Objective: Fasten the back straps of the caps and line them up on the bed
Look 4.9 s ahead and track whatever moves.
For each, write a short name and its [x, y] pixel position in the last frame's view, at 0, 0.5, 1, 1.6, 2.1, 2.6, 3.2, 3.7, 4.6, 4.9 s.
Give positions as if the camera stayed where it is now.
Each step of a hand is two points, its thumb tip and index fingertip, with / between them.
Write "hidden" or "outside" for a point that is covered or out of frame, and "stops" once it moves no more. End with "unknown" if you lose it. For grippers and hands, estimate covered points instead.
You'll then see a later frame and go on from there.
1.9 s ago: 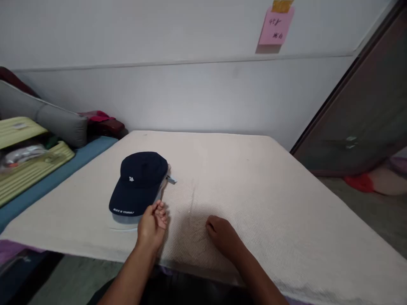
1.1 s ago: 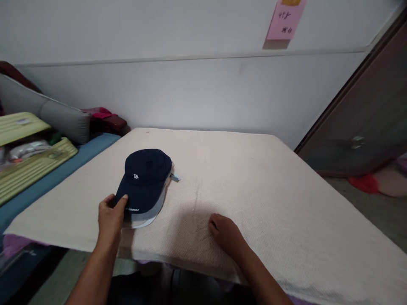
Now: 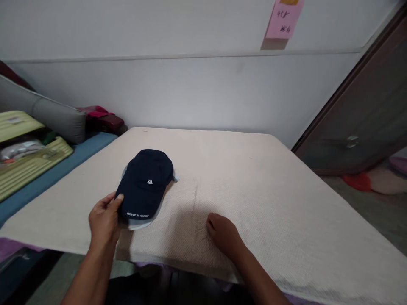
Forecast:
navy blue baseball cap: [145, 182] [146, 180] [191, 178] [239, 221] [228, 231] [233, 245] [237, 253] [243, 257] stops
left hand: [124, 194]/[117, 192] [123, 194]/[123, 193] [166, 189]/[167, 186] [228, 232]/[235, 218] [205, 225]/[211, 210] [222, 212]/[226, 208] [231, 209]/[237, 208] [241, 215]/[248, 221] [237, 213]/[238, 215] [236, 212]/[237, 214]
right hand: [210, 221]/[212, 229] [209, 221]/[209, 227] [212, 221]/[211, 227] [260, 198]/[255, 195] [256, 215]/[244, 211] [256, 201]/[249, 207] [265, 203]/[259, 200] [244, 207]/[244, 214] [249, 211]/[251, 221] [249, 214]/[250, 224]

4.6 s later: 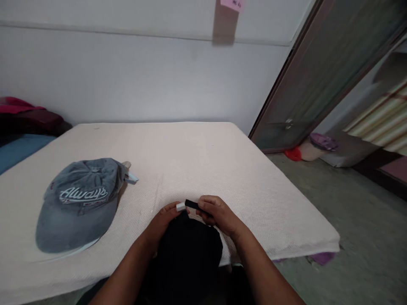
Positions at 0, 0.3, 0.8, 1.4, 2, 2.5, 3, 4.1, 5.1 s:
navy blue baseball cap: [189, 254] [189, 254] [191, 258] [191, 260] [191, 261] stops
left hand: [185, 208]/[188, 210] [185, 207]/[188, 208] [189, 211]/[191, 212] [189, 212]/[191, 213] [191, 212]/[191, 215] [190, 215]/[190, 214] [192, 217]/[192, 215] [193, 217]/[197, 219] [194, 222]/[199, 217]
right hand: [199, 203]/[201, 212] [197, 206]/[200, 215] [199, 213]/[199, 217] [197, 212]/[199, 218] [197, 214]/[201, 221] [196, 216]/[201, 221] [198, 213]/[201, 218] [195, 208]/[193, 213] [197, 217]/[194, 212]

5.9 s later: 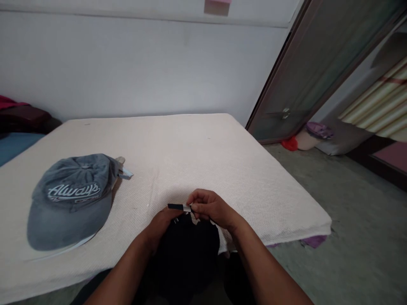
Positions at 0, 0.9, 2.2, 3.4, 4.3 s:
navy blue baseball cap: [186, 252] [187, 257] [171, 227] [175, 180] [243, 146]
left hand: [187, 209]/[193, 213] [191, 213]/[197, 216] [152, 187]/[153, 189] [163, 182]/[175, 176] [164, 193]/[170, 193]
right hand: [191, 207]/[188, 205] [190, 212]/[186, 210] [197, 209]/[190, 208] [212, 186]/[210, 186] [259, 167]/[265, 167]

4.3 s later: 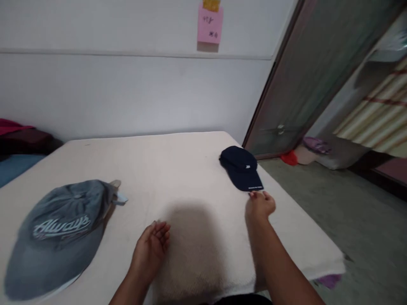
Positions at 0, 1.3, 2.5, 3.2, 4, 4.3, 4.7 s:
gray "Always" baseball cap: [59, 236] [55, 233] [162, 252] [164, 262] [163, 269] [163, 275] [163, 280]
left hand: [159, 223]/[164, 223] [54, 249]/[18, 247] [138, 231]/[152, 233] [148, 230]/[152, 237] [151, 218]/[156, 215] [159, 228]/[162, 224] [166, 229]/[168, 229]
right hand: [258, 191]/[264, 191] [141, 248]/[138, 252] [187, 220]/[181, 211] [190, 217]/[185, 205] [200, 201]/[198, 198] [185, 204]/[179, 207] [165, 228]/[168, 227]

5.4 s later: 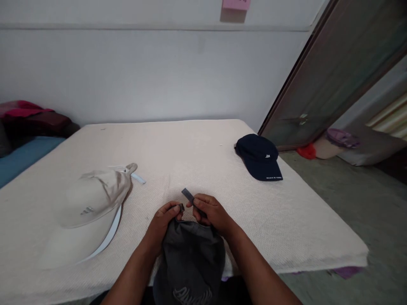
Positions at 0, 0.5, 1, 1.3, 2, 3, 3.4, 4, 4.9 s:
gray "Always" baseball cap: [190, 259] [193, 258] [192, 260] [192, 261] [192, 262] [192, 263] [192, 264] [192, 266] [182, 267]
left hand: [181, 205]/[181, 209] [182, 206]/[184, 208] [184, 209]/[183, 211] [183, 209]/[182, 217] [185, 209]/[183, 218] [187, 212]/[185, 218] [185, 212]/[185, 211] [187, 214]/[186, 216] [176, 216]/[178, 227]
right hand: [194, 199]/[188, 207] [195, 210]/[194, 218] [190, 208]/[190, 211] [189, 206]/[191, 211] [189, 210]/[189, 211] [190, 208]/[192, 211] [190, 210]/[191, 212] [189, 211]/[189, 212] [181, 219]/[176, 211]

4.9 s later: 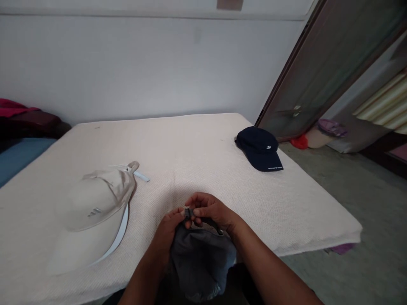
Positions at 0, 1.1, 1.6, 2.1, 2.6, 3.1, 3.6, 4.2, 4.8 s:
gray "Always" baseball cap: [201, 259] [211, 255] [223, 254] [226, 253] [227, 255] stops
left hand: [189, 211]/[192, 221] [201, 213]/[200, 215] [213, 215]/[212, 215] [221, 210]/[216, 212] [223, 213]/[218, 215] [222, 213]/[217, 211] [221, 214]/[214, 212] [218, 211]/[212, 209] [211, 208]/[211, 204]
right hand: [194, 213]/[188, 206] [212, 195]/[211, 195] [229, 195]/[228, 194] [224, 207]/[224, 204] [224, 210]/[222, 209] [223, 210]/[221, 208] [220, 210]/[219, 211] [221, 215]/[218, 208] [218, 210]/[216, 204]

